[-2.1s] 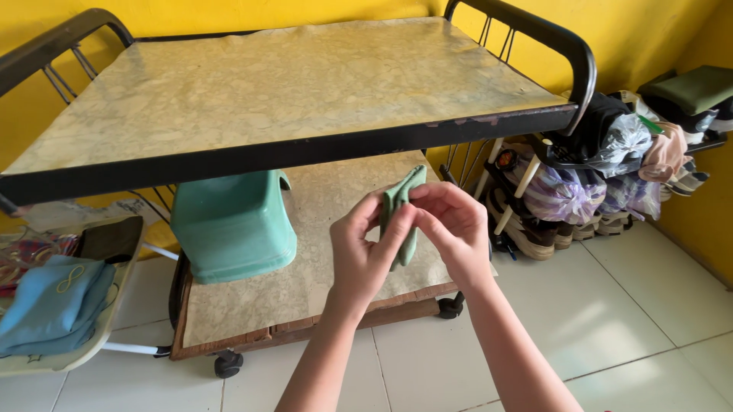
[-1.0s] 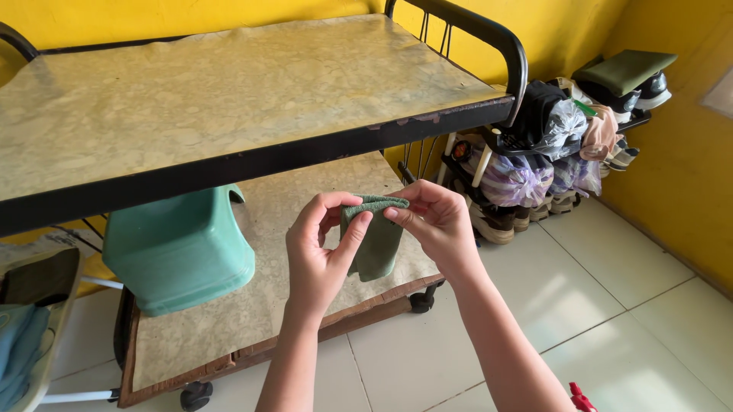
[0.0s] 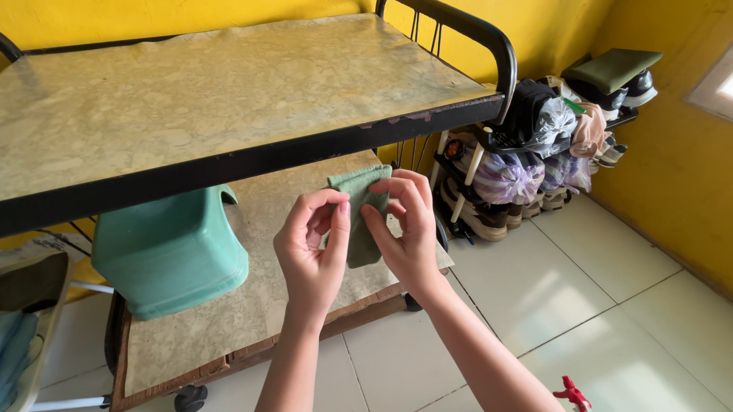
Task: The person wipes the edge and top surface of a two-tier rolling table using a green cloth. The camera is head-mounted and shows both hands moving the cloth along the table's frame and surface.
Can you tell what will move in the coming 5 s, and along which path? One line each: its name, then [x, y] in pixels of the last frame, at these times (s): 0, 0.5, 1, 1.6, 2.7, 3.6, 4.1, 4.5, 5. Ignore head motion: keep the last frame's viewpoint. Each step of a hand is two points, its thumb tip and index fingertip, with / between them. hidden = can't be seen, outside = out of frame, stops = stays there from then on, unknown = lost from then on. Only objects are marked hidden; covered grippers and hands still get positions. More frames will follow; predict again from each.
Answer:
green cloth: [360, 212] [391, 170] [334, 189] [298, 155] [315, 153] [81, 201] [9, 203] [260, 167] [275, 260]
left hand: [342, 206]/[345, 200] [365, 205]/[353, 149] [324, 214]/[308, 172] [274, 186]/[247, 150] [251, 199]/[203, 155] [76, 258]/outside [86, 255]/outside [122, 247]/outside [242, 255]/[230, 228]
right hand: [366, 204]/[375, 189] [390, 173]/[401, 144] [341, 205]/[335, 179] [313, 162]/[300, 130] [305, 166]/[317, 120] [116, 207]/[67, 170] [62, 229]/outside [275, 194]/[251, 164] [292, 269]/[276, 231]

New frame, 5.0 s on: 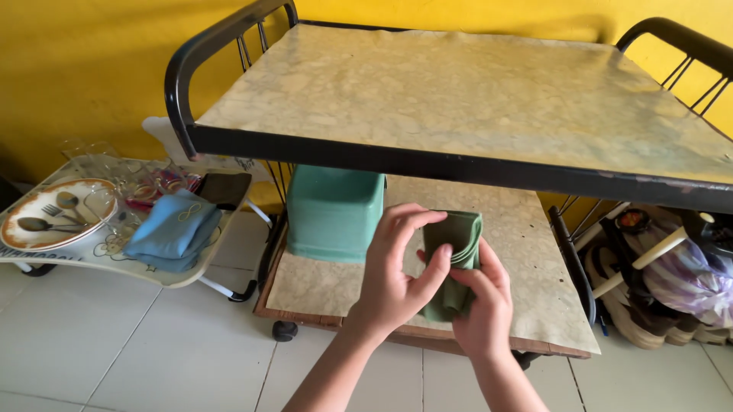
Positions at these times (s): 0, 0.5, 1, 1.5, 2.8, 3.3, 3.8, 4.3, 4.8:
green cloth: [452, 259] [449, 267] [443, 269] [398, 255] [448, 100] [442, 79] [443, 75] [448, 111] [446, 93]
left hand: [444, 245]/[442, 216] [459, 250]/[458, 240] [432, 257]/[427, 246] [359, 198]/[372, 208] [466, 116]/[457, 98] [457, 76]/[450, 68] [457, 74]/[448, 67] [458, 122]/[451, 108] [459, 100]/[450, 89]
right hand: [453, 272]/[449, 230] [447, 276]/[468, 224] [451, 274]/[458, 232] [425, 265]/[416, 253] [460, 117]/[470, 93] [455, 87]/[457, 76] [447, 84]/[462, 71] [447, 120]/[467, 104] [444, 97]/[465, 84]

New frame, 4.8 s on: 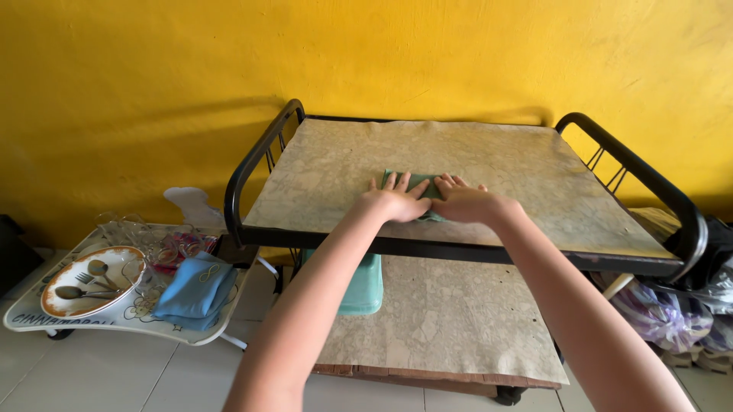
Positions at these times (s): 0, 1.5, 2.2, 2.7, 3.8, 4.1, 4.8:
green cloth: [421, 189] [420, 156] [423, 156] stops
left hand: [431, 197]/[425, 182] [427, 155]/[415, 147] [430, 152]/[417, 146] [422, 160]/[419, 144] stops
right hand: [419, 198]/[436, 179] [423, 158]/[433, 145] [425, 158]/[434, 144] stops

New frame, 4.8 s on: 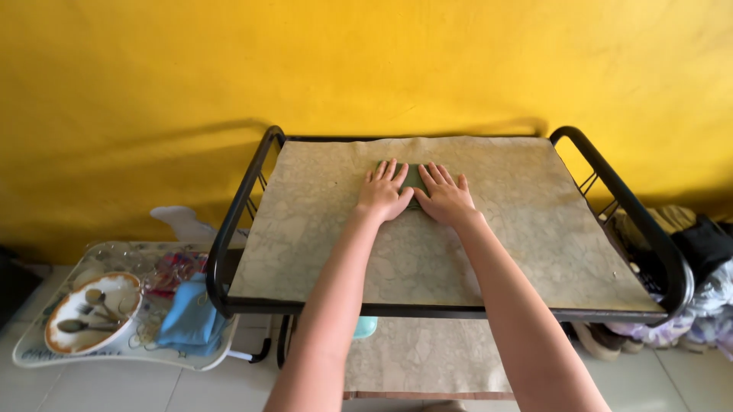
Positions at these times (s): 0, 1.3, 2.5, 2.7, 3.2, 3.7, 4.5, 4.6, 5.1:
green cloth: [412, 180] [431, 235] [450, 156] [454, 162] [496, 229] [519, 240] [500, 160] [500, 159] [401, 159]
left hand: [409, 189]/[406, 167] [435, 255]/[423, 222] [456, 164]/[444, 147] [456, 173]/[446, 154] [501, 247]/[486, 214] [522, 259]/[506, 223] [506, 166]/[494, 147] [503, 169]/[494, 149] [404, 167]/[393, 148]
right hand: [413, 188]/[419, 167] [435, 253]/[439, 221] [454, 159]/[460, 144] [458, 165]/[463, 150] [503, 237]/[508, 211] [523, 247]/[529, 221] [513, 169]/[505, 157] [500, 162]/[509, 148] [402, 164]/[412, 145]

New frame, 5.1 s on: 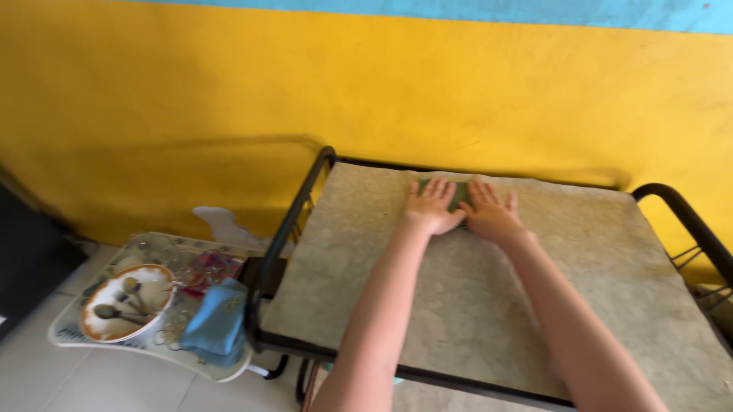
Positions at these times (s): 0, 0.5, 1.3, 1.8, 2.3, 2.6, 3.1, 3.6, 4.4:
green cloth: [458, 197] [389, 211] [589, 255] [561, 279] [396, 271] [385, 292] [553, 332] [624, 302] [582, 209]
left hand: [463, 207]/[452, 183] [393, 224]/[382, 199] [603, 272]/[587, 241] [567, 306]/[561, 268] [401, 296]/[395, 256] [395, 320]/[384, 278] [562, 366]/[543, 309] [634, 328]/[616, 286] [587, 219]/[578, 199]
right hand: [458, 202]/[470, 182] [390, 215]/[400, 194] [594, 260]/[606, 240] [561, 286]/[577, 262] [396, 283]/[410, 248] [388, 307]/[401, 268] [554, 354]/[564, 310] [623, 310]/[637, 283] [581, 213]/[593, 197]

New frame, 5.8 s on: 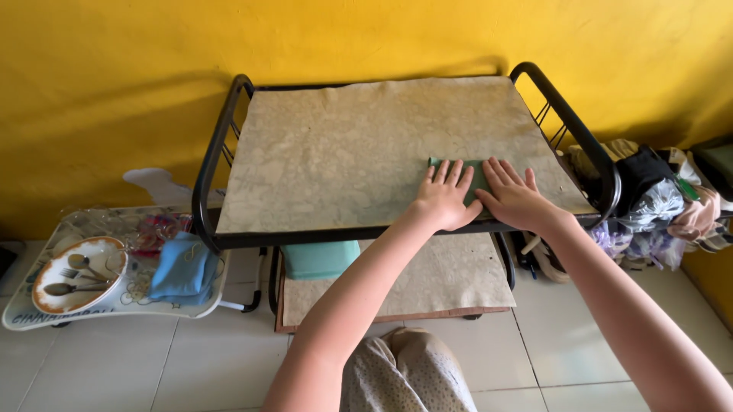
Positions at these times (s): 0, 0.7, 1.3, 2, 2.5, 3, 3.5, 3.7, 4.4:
green cloth: [473, 181] [433, 112] [428, 104] [415, 188] [400, 150] [391, 106] [388, 111] [382, 130] [353, 188]
left hand: [478, 202]/[469, 171] [436, 119]/[427, 104] [430, 111]/[421, 98] [419, 209]/[410, 176] [401, 160]/[389, 138] [390, 113]/[382, 96] [389, 119]/[379, 102] [383, 140]/[375, 119] [359, 204]/[345, 173]
right hand: [473, 191]/[484, 164] [431, 117]/[442, 101] [425, 109]/[435, 95] [413, 200]/[427, 171] [399, 157]/[411, 135] [392, 109]/[401, 95] [389, 116]/[397, 100] [384, 138]/[386, 119] [356, 201]/[357, 171]

